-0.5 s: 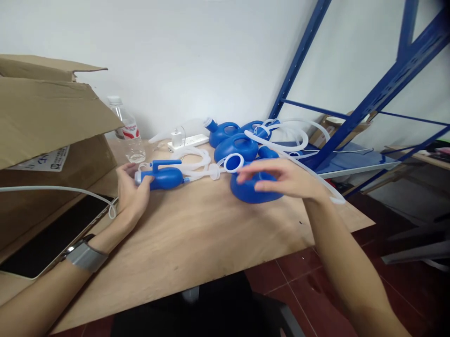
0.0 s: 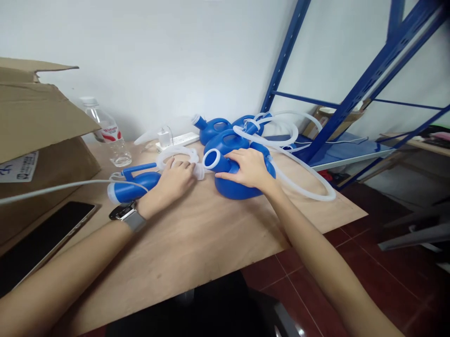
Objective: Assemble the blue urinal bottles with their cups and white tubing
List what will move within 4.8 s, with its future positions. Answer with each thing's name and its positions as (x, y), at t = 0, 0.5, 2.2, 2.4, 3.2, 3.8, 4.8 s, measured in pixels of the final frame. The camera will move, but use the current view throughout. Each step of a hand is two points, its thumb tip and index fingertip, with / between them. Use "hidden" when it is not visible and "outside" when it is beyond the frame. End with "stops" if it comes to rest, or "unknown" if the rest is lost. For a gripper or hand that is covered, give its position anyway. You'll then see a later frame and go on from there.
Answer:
blue urinal bottle: (243, 176) (242, 177) (234, 181) stops
white tubing with connector cap: (183, 159) (186, 163) (183, 178) (184, 178) (184, 177) (193, 182) (193, 183)
left hand: (192, 175)/(197, 166) (182, 149)/(184, 155) (196, 170)/(203, 161) unknown
right hand: (213, 174)/(222, 159) (214, 173)/(223, 159) (201, 177)/(213, 161) (201, 177)/(212, 160) (210, 153)/(208, 138) (214, 165)/(212, 161) (213, 166)/(216, 161)

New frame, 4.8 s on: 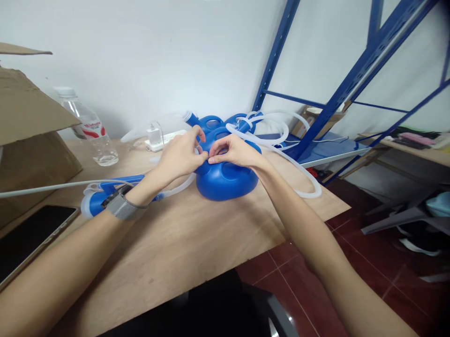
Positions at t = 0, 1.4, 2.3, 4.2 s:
blue urinal cup with handle: (112, 198) (112, 198) (112, 198) (112, 172)
white tubing with connector cap: (186, 182) (182, 182) (183, 182) (173, 162)
left hand: (203, 155)/(205, 146) (203, 153)/(207, 151) (205, 155)/(202, 157) (141, 161)/(146, 152)
right hand: (206, 164)/(209, 159) (208, 160)/(212, 153) (208, 166)/(207, 158) (203, 155)/(206, 158)

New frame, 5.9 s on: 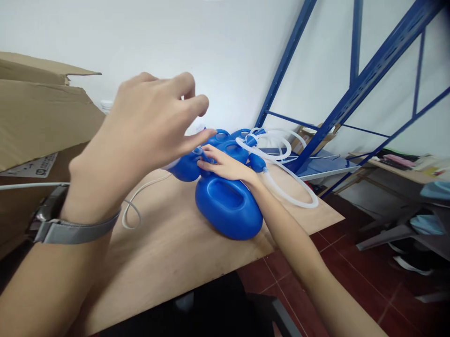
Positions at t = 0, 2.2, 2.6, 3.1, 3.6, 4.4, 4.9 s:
blue urinal cup with handle: (184, 165) (200, 87) (188, 89) (231, 148) (237, 166) (232, 166) (231, 168)
white tubing with connector cap: hidden (219, 111) (206, 127) (251, 157) (253, 165) (255, 162) (255, 160)
left hand: (212, 127)/(194, 117) (178, 106)/(199, 112) (180, 96)/(185, 111) (216, 169)/(227, 175) (220, 189)/(235, 190) (226, 190)/(254, 165) (215, 178)/(233, 166)
right hand: (197, 165)/(194, 166) (232, 189)/(223, 172) (233, 194)/(222, 176) (230, 191)/(224, 163) (233, 190)/(227, 161) (226, 192)/(238, 150) (218, 191)/(238, 150)

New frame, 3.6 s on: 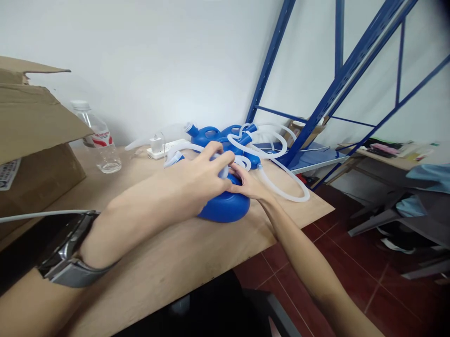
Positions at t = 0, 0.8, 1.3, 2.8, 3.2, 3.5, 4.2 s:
blue urinal bottle: (222, 198) (220, 203) (216, 204) hidden (322, 181) (307, 183) (283, 169)
blue urinal cup with handle: (221, 164) (217, 164) (217, 166) hidden (355, 152) (314, 152) (302, 130)
white tubing with connector cap: (239, 162) (240, 159) (239, 156) hidden (324, 132) (291, 144) (273, 129)
blue urinal bottle: hidden hidden hidden (222, 154) (182, 171) (165, 166) (159, 182)
white tubing with connector cap: (272, 160) (272, 160) (272, 160) (272, 160) (247, 164) (222, 148) (218, 176)
left hand: (205, 189)/(222, 189) (212, 190)/(240, 162) (201, 177)/(219, 164) (225, 146)/(221, 135) (181, 162)/(181, 158) (155, 153)/(152, 154) (161, 161)/(161, 159)
right hand: (221, 189)/(215, 158) (213, 192)/(225, 146) (206, 190)/(224, 147) unknown

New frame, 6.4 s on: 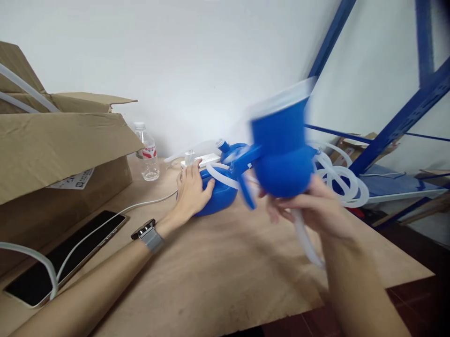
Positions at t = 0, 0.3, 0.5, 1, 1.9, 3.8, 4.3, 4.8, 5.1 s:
blue urinal bottle: (214, 190) (215, 180) stops
blue urinal cup with handle: (281, 150) (203, 190) (198, 192) (206, 204) (214, 210) (209, 217) (209, 217) (209, 213) (212, 211)
white tubing with connector cap: (302, 229) (275, 195) (268, 194) (274, 194) stops
translucent white cup lid: (279, 98) (188, 169) (181, 177) (192, 188) (198, 196) (186, 210) (186, 211) (186, 207) (193, 210)
left hand: (211, 180)/(203, 161) (179, 180)/(186, 178) (174, 191)/(178, 193) (193, 201)/(187, 208) (192, 211)/(198, 192) (198, 216)/(181, 218) (197, 216)/(180, 218) (197, 211)/(184, 218) (203, 216)/(189, 221)
right hand: (274, 198)/(263, 168) (220, 212)/(205, 184) (213, 214)/(202, 185) (196, 234)/(206, 186) (209, 235)/(208, 193) unknown

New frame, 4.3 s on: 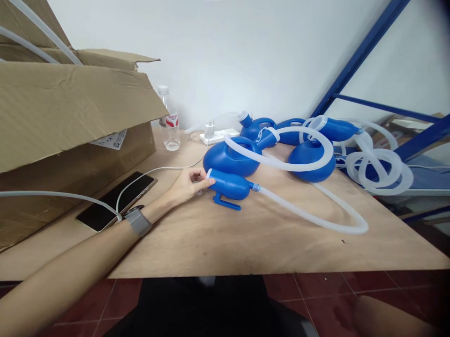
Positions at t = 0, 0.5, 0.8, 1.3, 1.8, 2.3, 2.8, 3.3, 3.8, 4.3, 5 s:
blue urinal cup with handle: (230, 186) (230, 183) (232, 182) (254, 178) (243, 182) (233, 192) (226, 183) (224, 176) (225, 179) (219, 181) (218, 186)
left hand: (220, 183)/(203, 185) (220, 179)/(206, 185) (225, 184)/(211, 188) (216, 178)/(203, 183) (215, 183)/(211, 189) (226, 198)/(224, 174) (212, 181)/(207, 169) (212, 174)/(208, 168) (219, 188)/(210, 167) (209, 181)/(204, 168) (208, 186)/(206, 169)

